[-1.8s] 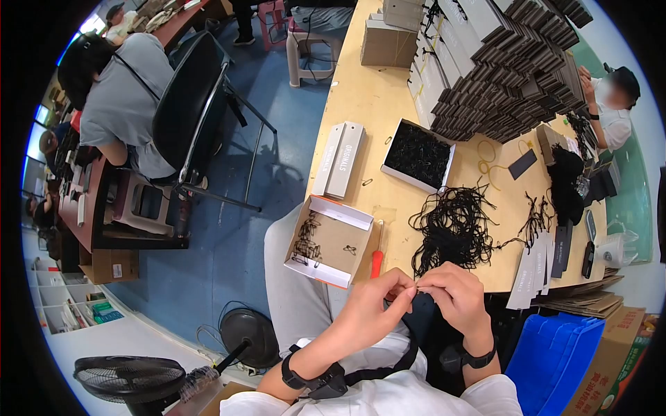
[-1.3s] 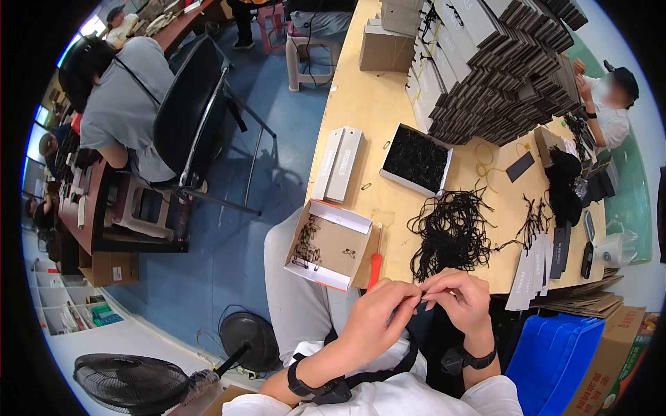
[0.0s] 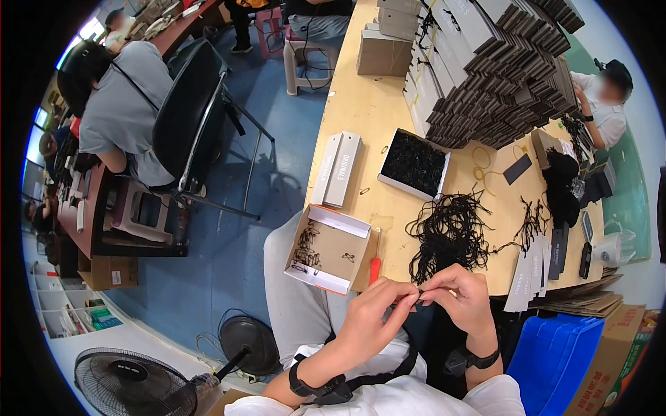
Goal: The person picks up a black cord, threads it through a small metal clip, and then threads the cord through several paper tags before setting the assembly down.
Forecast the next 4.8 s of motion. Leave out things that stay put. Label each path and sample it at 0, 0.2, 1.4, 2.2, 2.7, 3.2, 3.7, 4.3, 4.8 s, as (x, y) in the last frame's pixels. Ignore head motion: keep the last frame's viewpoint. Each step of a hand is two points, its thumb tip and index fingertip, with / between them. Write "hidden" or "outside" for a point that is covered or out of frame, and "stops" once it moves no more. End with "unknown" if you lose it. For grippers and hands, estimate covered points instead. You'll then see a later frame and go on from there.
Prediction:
black cord with metal clip: (419, 293) (420, 294) (422, 265) (437, 258) (423, 283) (425, 291) (420, 292) (414, 284) (411, 284)
left hand: (410, 298)/(411, 293) (410, 299)/(411, 294) (432, 264)/(435, 261) (424, 260)/(422, 264) (438, 291)/(432, 280) (425, 298)/(428, 294) (429, 299)/(426, 292) (414, 281)/(413, 275) (417, 286)/(420, 281)
right hand: (423, 293)/(428, 286) (422, 293)/(428, 287) (448, 253)/(451, 252) (454, 250)/(456, 252) (446, 279)/(447, 275) (437, 294)/(442, 286) (439, 296)/(442, 287) (437, 282)/(440, 277) (435, 286)/(432, 275)

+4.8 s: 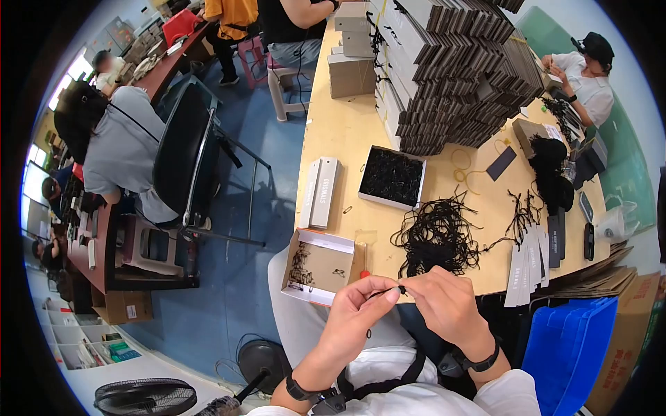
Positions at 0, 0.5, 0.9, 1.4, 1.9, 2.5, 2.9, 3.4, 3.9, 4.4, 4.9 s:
black cord with metal clip: (389, 291) (388, 293) (391, 301) (388, 304) (395, 317) (386, 333) (381, 335) (408, 338) (427, 330) (394, 330) (384, 342)
left hand: (394, 293)/(398, 288) (399, 295)/(398, 289) (397, 301)/(396, 297) (394, 303)/(398, 297) (386, 315)/(385, 304) (356, 332)/(353, 320) (350, 339)/(345, 328) (395, 343)/(398, 320) (396, 337)/(398, 331) (330, 326)/(346, 292) (329, 334)/(330, 315)
right hand: (415, 292)/(408, 282) (417, 291)/(414, 282) (414, 298)/(413, 290) (402, 310)/(397, 288) (413, 318)/(416, 313) (423, 331)/(419, 327) (419, 331)/(416, 328) (433, 333)/(431, 330) (450, 324)/(451, 319) (436, 336)/(437, 333) (426, 347)/(427, 344)

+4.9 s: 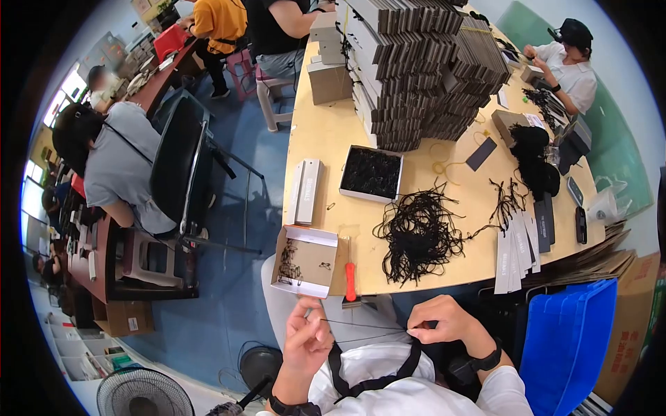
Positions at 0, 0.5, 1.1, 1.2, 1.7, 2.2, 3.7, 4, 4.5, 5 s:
black cord with metal clip: (369, 329) (371, 339) (370, 304) (369, 304) (367, 311) (366, 315) (380, 326) (372, 320) (359, 299) (482, 214)
gray paper tags: (352, 304) (352, 304) (352, 304) (352, 304) (352, 304) (352, 304) (352, 304) (352, 304) (412, 329) (508, 263)
left hand: (314, 321)/(315, 303) (322, 333)/(323, 321) (339, 314)/(341, 312) (340, 314)/(342, 312) (346, 325)/(343, 322) (350, 332)/(346, 330) (370, 334)/(378, 324) (353, 309)/(357, 300) (333, 282)/(327, 272) (444, 266)/(440, 239)
right hand: (412, 333)/(413, 331) (410, 338)/(409, 336) (387, 305)/(386, 306) (386, 304)/(385, 305) (384, 305)/(382, 307) (382, 310)/(379, 311) (381, 348)/(374, 328) (383, 353)/(380, 327) (406, 345)/(409, 315) (499, 270)/(518, 255)

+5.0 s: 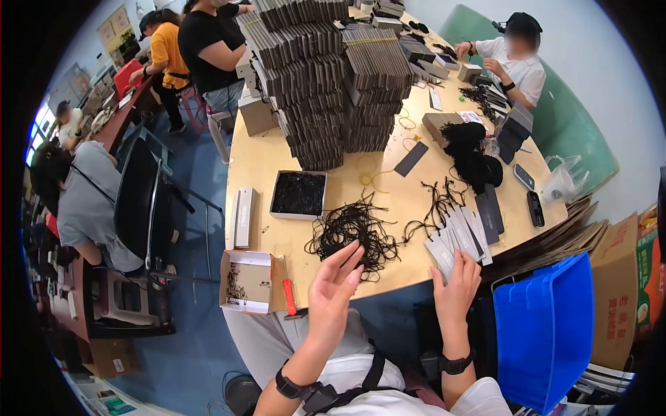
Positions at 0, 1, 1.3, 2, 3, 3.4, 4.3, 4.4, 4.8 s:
gray paper tags: (444, 260) (446, 242) stops
black cord: hidden hidden hidden (325, 270) (434, 232) (357, 249) (285, 289) (288, 291) (286, 294)
small metal clip: hidden hidden hidden hidden hidden (262, 278) (280, 291) stops
left hand: (357, 271)/(354, 246) (245, 289)/(245, 280) (255, 285)/(250, 283) (257, 279)/(251, 273) (244, 280)/(243, 279) (258, 283)/(257, 279) (283, 299)/(276, 294) stops
right hand: (439, 268)/(456, 251) (397, 253)/(396, 240) (325, 291)/(322, 289) (321, 280)/(322, 275) (487, 219)/(491, 216) (371, 239)/(367, 226) (283, 282)/(283, 268) (284, 282)/(286, 270) (286, 284)/(293, 277)

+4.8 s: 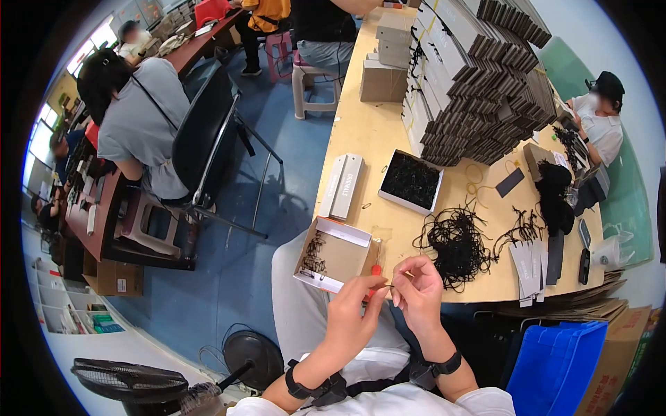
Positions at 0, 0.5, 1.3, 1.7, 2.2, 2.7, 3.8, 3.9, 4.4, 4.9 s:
black cord: (392, 286) (395, 287) (383, 273) (372, 243) (388, 287) (391, 300) (398, 314) (398, 316) (398, 317) (392, 299)
small metal clip: (386, 285) (388, 284) (340, 260) (287, 227) hidden hidden hidden hidden hidden (365, 333)
left hand: (384, 290)/(380, 280) (384, 289)/(381, 283) (343, 265)/(340, 265) (287, 232)/(287, 234) (383, 290)/(384, 286) (390, 310)/(394, 306) (394, 320)/(394, 312) (395, 320)/(394, 315) (396, 321)/(394, 321) (379, 299)/(382, 303)
right hand: (395, 275)/(402, 269) (400, 278)/(407, 272) (424, 282)/(424, 279) (463, 281)/(456, 277) (394, 287)/(391, 283) (395, 298)/(398, 292) (396, 318)/(402, 310) (400, 318)/(402, 311) (402, 314)/(401, 312) (405, 292)/(406, 291)

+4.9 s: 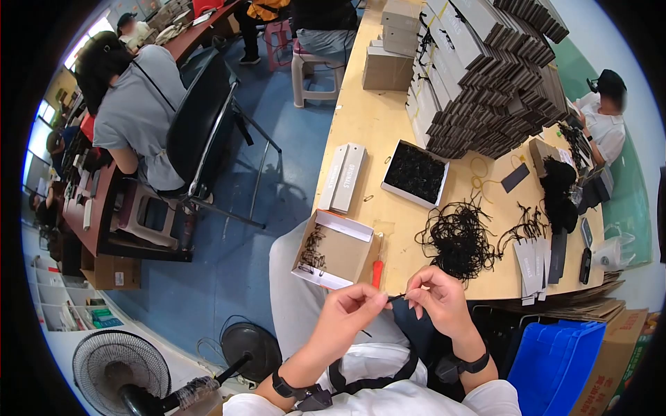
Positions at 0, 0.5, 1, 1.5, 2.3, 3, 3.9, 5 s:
black cord: (395, 298) (390, 308) (390, 310) (395, 303) (391, 313) (379, 304) (379, 295) (381, 301)
left hand: (383, 298)/(386, 302) (401, 312)/(399, 302) (399, 321)/(401, 311) (401, 311)/(398, 293) (389, 320)/(392, 316) (391, 306)/(386, 302) (389, 298)/(388, 295) (391, 300)/(387, 295)
right hand: (409, 291)/(410, 290) (409, 302)/(409, 300) (405, 312)/(406, 309) (411, 299)/(414, 296) (397, 317)/(405, 306) (399, 307)/(403, 299) (402, 296)/(405, 289) (404, 302)/(405, 294)

